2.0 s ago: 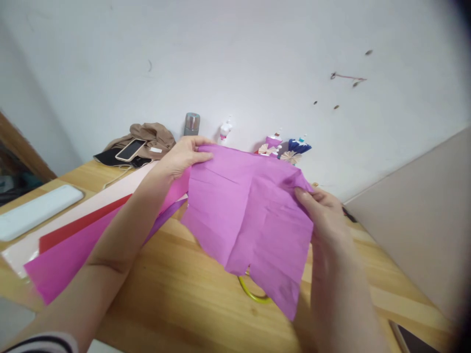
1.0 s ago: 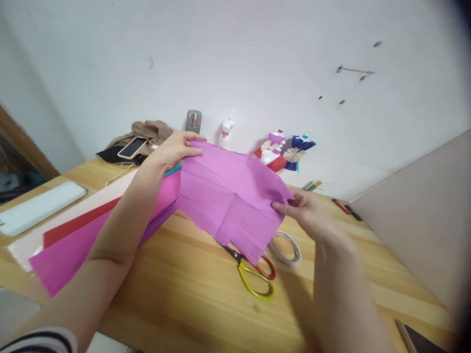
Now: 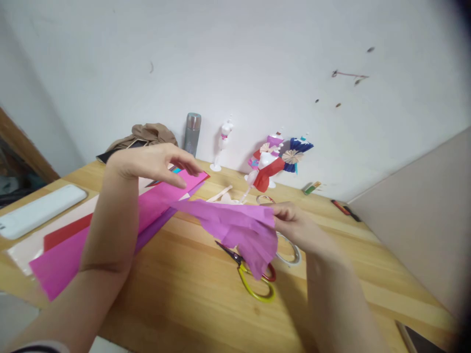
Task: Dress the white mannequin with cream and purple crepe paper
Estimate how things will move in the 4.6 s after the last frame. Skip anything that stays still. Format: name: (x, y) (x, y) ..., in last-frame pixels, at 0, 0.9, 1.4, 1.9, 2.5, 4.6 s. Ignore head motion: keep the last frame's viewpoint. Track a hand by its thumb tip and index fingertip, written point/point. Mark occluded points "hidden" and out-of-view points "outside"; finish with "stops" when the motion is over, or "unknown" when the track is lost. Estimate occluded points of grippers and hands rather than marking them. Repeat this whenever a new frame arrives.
purple crepe paper sheet: (239, 226) (217, 224) (223, 231) (184, 167) (160, 160) (201, 165)
cream crepe paper piece: (228, 199) (228, 199) (228, 199) (228, 199) (225, 218) (211, 215)
left hand: (188, 187)/(201, 175) (216, 194)/(216, 196) (222, 223)/(221, 226) (147, 135)/(150, 140) (137, 132)/(139, 129) (172, 139)/(181, 147)
right hand: (258, 219)/(262, 233) (246, 230)/(254, 235) (248, 223)/(247, 225) (268, 208)/(268, 211) (245, 219)/(247, 216) (242, 200)/(243, 200)

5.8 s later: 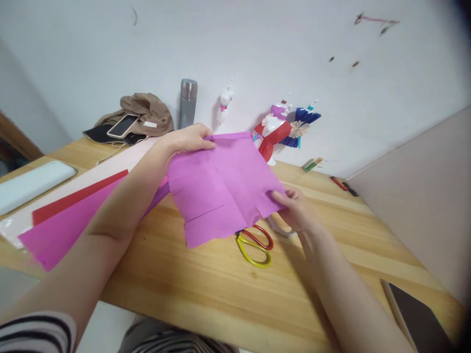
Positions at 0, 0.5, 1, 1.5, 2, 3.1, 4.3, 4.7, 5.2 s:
purple crepe paper sheet: (222, 186) (216, 176) (224, 172) (220, 184) (219, 192) (222, 190) (221, 183) (220, 182) (217, 182)
left hand: (214, 150)/(209, 153) (220, 138)/(221, 143) unknown
right hand: (272, 193)/(267, 191) (240, 202)/(243, 194) (249, 200)/(249, 194) (256, 190)/(258, 186) (249, 199)/(252, 193) (275, 196)/(268, 190) (250, 198)/(253, 195) (252, 195)/(254, 201) (250, 197)/(256, 203)

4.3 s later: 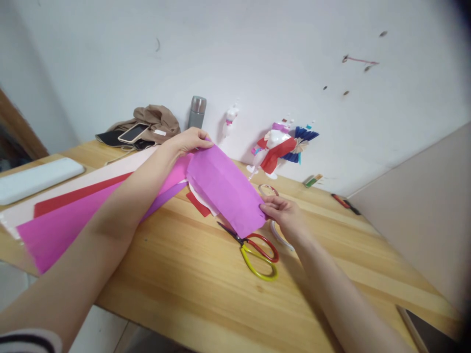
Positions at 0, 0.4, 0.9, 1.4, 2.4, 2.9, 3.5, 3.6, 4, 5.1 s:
purple crepe paper sheet: (227, 188) (226, 186) (223, 186) (225, 186) (244, 201) (241, 202) (246, 206) (245, 206) (244, 206) (230, 187)
left hand: (214, 146)/(211, 146) (217, 142)/(214, 145) (218, 142)/(213, 145) (218, 143)/(216, 142) (250, 159)/(256, 160) (260, 155)/(244, 165) (255, 171)/(242, 172) (255, 170)/(246, 172) (257, 175)/(255, 176) (241, 143)/(243, 147)

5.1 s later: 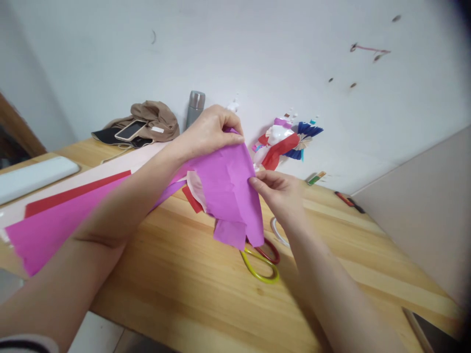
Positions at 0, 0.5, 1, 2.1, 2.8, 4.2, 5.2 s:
purple crepe paper sheet: (228, 186) (221, 185) (219, 178) (220, 165) (221, 170) (221, 168) (209, 164)
left hand: (240, 140)/(242, 143) (234, 133)/(235, 136) (227, 126)/(229, 129) (218, 114)/(216, 118) (207, 115)/(205, 118) (200, 123)/(196, 127) (200, 113)/(200, 116)
right hand: (247, 176)/(249, 185) (240, 182)/(244, 190) (238, 186)/(241, 188) (255, 177)/(256, 182) (256, 181)/(262, 187) (273, 175)/(278, 181) (237, 194)/(241, 195)

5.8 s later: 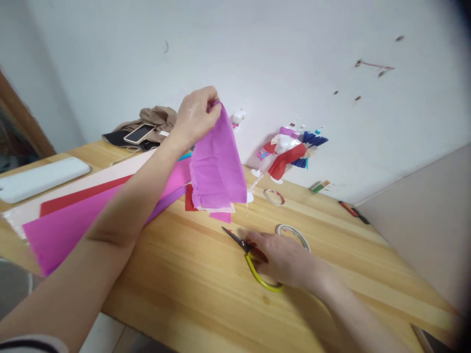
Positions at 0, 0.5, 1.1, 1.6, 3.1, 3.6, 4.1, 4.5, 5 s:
purple crepe paper sheet: (218, 165) (209, 169) (212, 171) (220, 183) (248, 198) (257, 195) (257, 192) (252, 187) (233, 142)
scissors with red and yellow handles: (254, 257) (259, 230) (267, 191) (260, 190) (291, 181) (310, 179) (310, 180) (299, 180) (280, 188)
left hand: (217, 108)/(222, 112) (215, 121)/(219, 124) (238, 134)/(240, 139) (248, 157)/(246, 161) (222, 144)/(217, 164) (241, 145)/(228, 175) (240, 171)/(230, 175) (244, 169)/(245, 168) (220, 129)/(229, 124)

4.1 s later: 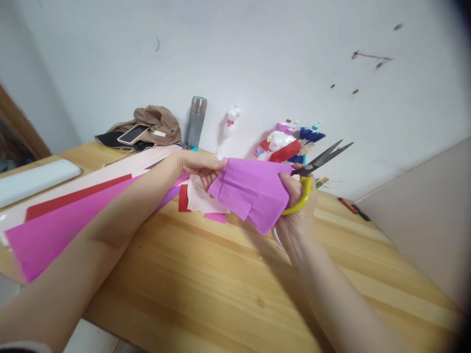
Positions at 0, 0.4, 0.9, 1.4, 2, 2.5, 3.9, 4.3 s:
purple crepe paper sheet: (250, 191) (244, 186) (225, 141) (225, 134) (225, 143) (220, 136) stops
scissors with red and yellow handles: (303, 177) (291, 178) (270, 188) (248, 196) (258, 192) (249, 196) stops
left hand: (232, 170)/(223, 175) (236, 167)/(237, 167) (212, 127)/(221, 122) (208, 125)/(219, 122) (213, 131)/(223, 124) (206, 127)/(214, 122) stops
right hand: (281, 172)/(289, 165) (268, 174)/(282, 171) (279, 185)/(256, 179) (257, 192)/(236, 191) (267, 187)/(244, 185) (255, 193)/(235, 191) stops

